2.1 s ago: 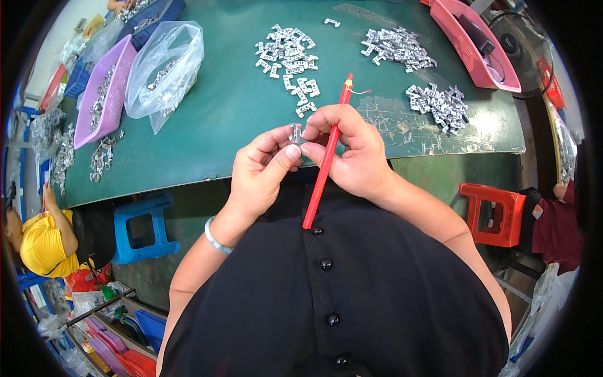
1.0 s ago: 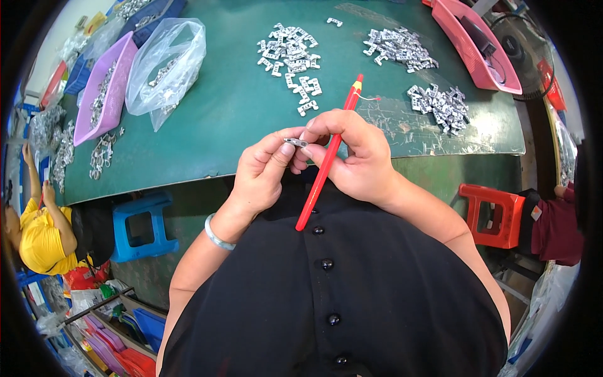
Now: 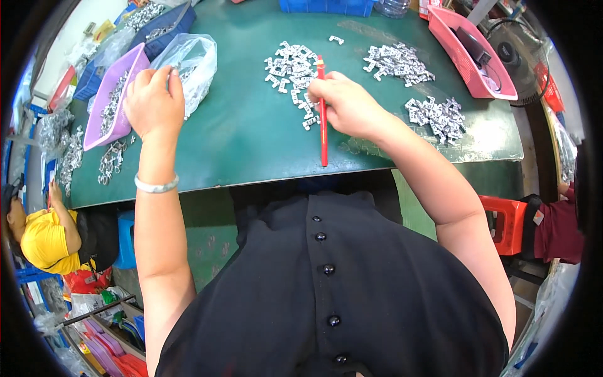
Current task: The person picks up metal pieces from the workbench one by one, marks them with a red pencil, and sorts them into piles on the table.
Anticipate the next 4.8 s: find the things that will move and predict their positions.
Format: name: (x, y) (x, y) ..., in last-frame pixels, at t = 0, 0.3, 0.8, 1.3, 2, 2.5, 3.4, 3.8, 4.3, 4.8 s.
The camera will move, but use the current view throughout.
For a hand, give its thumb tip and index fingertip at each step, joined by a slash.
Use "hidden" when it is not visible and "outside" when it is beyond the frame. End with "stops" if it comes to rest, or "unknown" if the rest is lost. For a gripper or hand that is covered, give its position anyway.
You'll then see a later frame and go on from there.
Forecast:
red pencil: (322, 111) (317, 116) (317, 125) (335, 141) (341, 152) (340, 155) (336, 159) (387, 142) (379, 156) (378, 158)
small silver metal bracket: (306, 110) (304, 114) (299, 120) (298, 132) (304, 143) (304, 144) (301, 146) (290, 142) (292, 143) (293, 146)
left hand: (174, 72)/(169, 66) (206, 86)/(201, 77) (290, 124)/(297, 127) (280, 127)/(293, 140) (289, 141)/(299, 149) (295, 151)/(299, 149) (297, 150)/(297, 149) (287, 146)/(287, 147) (288, 147)/(288, 149) (289, 150)/(289, 152)
right hand: (326, 104)/(317, 98) (319, 108)/(311, 105) (306, 129)/(310, 108) (314, 132)/(322, 118) (320, 140)/(328, 127) (319, 144)/(329, 130) (316, 147)/(324, 132) (358, 125)/(338, 114) (333, 148)/(327, 142) (332, 149)/(328, 143)

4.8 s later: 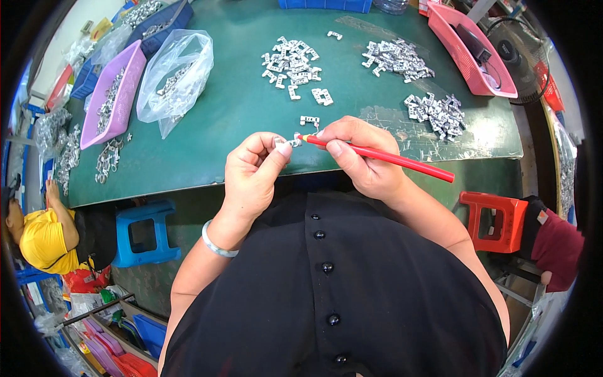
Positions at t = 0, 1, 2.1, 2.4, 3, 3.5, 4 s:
red pencil: (377, 155) (347, 170) (355, 159) (356, 160) (354, 157) (400, 80) (351, 106)
small silver metal bracket: (290, 142) (294, 150) (298, 148) (298, 147) (303, 145) (377, 71) hidden
left hand: (286, 146)/(286, 148) (292, 152)/(300, 137) (284, 158)/(308, 138) (283, 154)/(306, 139) (291, 153)/(311, 141) (288, 141)/(301, 137) (273, 151)/(284, 144)
right hand: (330, 145)/(325, 139) (309, 162)/(308, 143) (320, 152)/(319, 123) (318, 152)/(318, 122) (320, 149)/(320, 117) (375, 67)/(374, 50) (338, 109)/(330, 85)

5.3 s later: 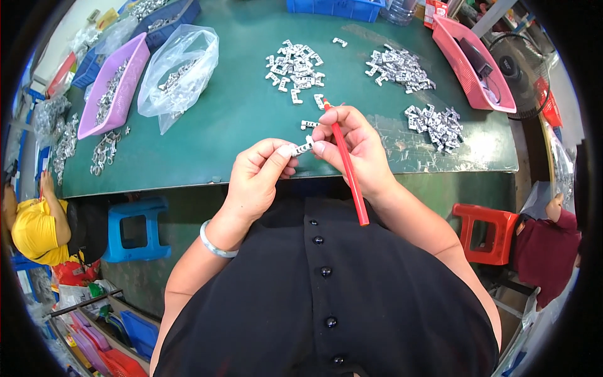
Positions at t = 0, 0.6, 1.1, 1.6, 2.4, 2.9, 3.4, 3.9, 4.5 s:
red pencil: (346, 160) (345, 161) (344, 161) (346, 161) (342, 167) (335, 174) (330, 176) (345, 166) (344, 165)
left hand: (286, 148)/(297, 151) (281, 152)/(293, 148) (284, 154)/(292, 150) (285, 155)/(292, 151) (294, 161)/(295, 154) (282, 151)/(291, 146) stops
right hand: (317, 147)/(323, 121) (316, 148)/(322, 123) (314, 149)/(322, 125) (316, 148)/(321, 125) (314, 151)/(318, 127) (307, 158)/(313, 132) (303, 160)/(310, 135) (315, 146)/(322, 124) (314, 148)/(320, 125)

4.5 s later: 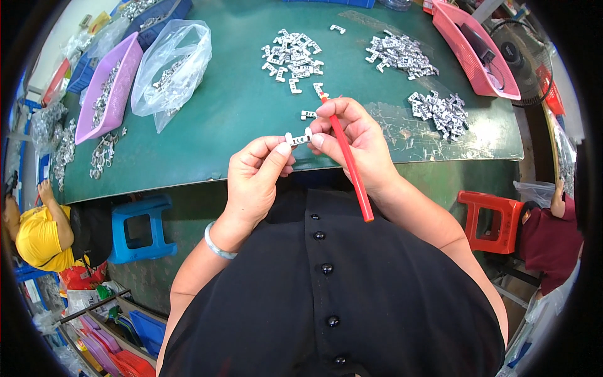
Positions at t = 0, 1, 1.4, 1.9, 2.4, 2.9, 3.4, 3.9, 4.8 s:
red pencil: (347, 156) (369, 147) (382, 147) (378, 150) (374, 153) (374, 152) (386, 147) (378, 150) (360, 153)
right hand: (315, 139)/(320, 115) (333, 121)/(329, 104) (338, 142)/(330, 138) unknown

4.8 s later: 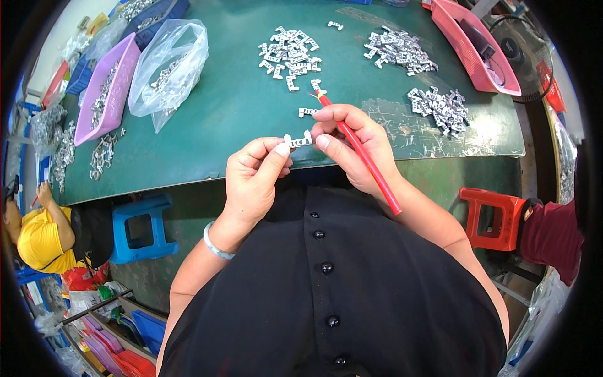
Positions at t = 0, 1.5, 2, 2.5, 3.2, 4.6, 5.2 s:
red pencil: (359, 151) (350, 155) (352, 157) (352, 157) (386, 158) (370, 160) (357, 168)
small silver metal bracket: (298, 141) (288, 141) (288, 144) (290, 146) (294, 147) (299, 152) (308, 157)
left hand: (283, 146)/(291, 145) (276, 149)/(299, 130) (273, 153)/(301, 135) (275, 153)/(304, 137) (277, 153)/(303, 139) (289, 163)/(308, 144) (298, 165)/(316, 151)
right hand: (320, 140)/(317, 117) (316, 145)/(316, 115) (317, 150)/(316, 119) (320, 150)/(319, 117) (351, 141)/(330, 142) (331, 158)/(328, 130) (325, 162)/(323, 133)

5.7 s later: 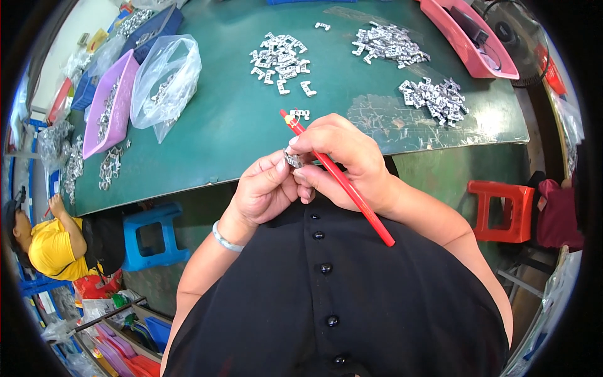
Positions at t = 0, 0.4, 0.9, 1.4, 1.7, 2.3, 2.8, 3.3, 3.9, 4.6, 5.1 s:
red pencil: (339, 175) (415, 122) (432, 106) (318, 106) (320, 105) (315, 110) (300, 148) (327, 158) (318, 165) (320, 165) (324, 164)
small silver metal bracket: (293, 159) (399, 90) hidden hidden hidden hidden hidden hidden hidden hidden hidden
small silver metal bracket: (307, 89) (307, 89) (307, 89) (307, 89) (307, 89) (294, 100) (271, 142) (278, 152) (276, 155) (275, 156) (284, 160)
left hand: (277, 160)/(305, 164) (295, 162)/(311, 152) (285, 160)/(296, 152) (271, 168)/(282, 159) (274, 155)/(286, 148) unknown
right hand: (306, 168)/(299, 145) (399, 100)/(410, 78) (408, 81)/(408, 71) (313, 96)/(308, 85) (319, 94)/(308, 85) (306, 99)/(297, 94) (292, 149)/(277, 144) (296, 149)/(302, 128) (292, 158)/(296, 138) (294, 157)/(298, 138) (298, 155)/(302, 133)

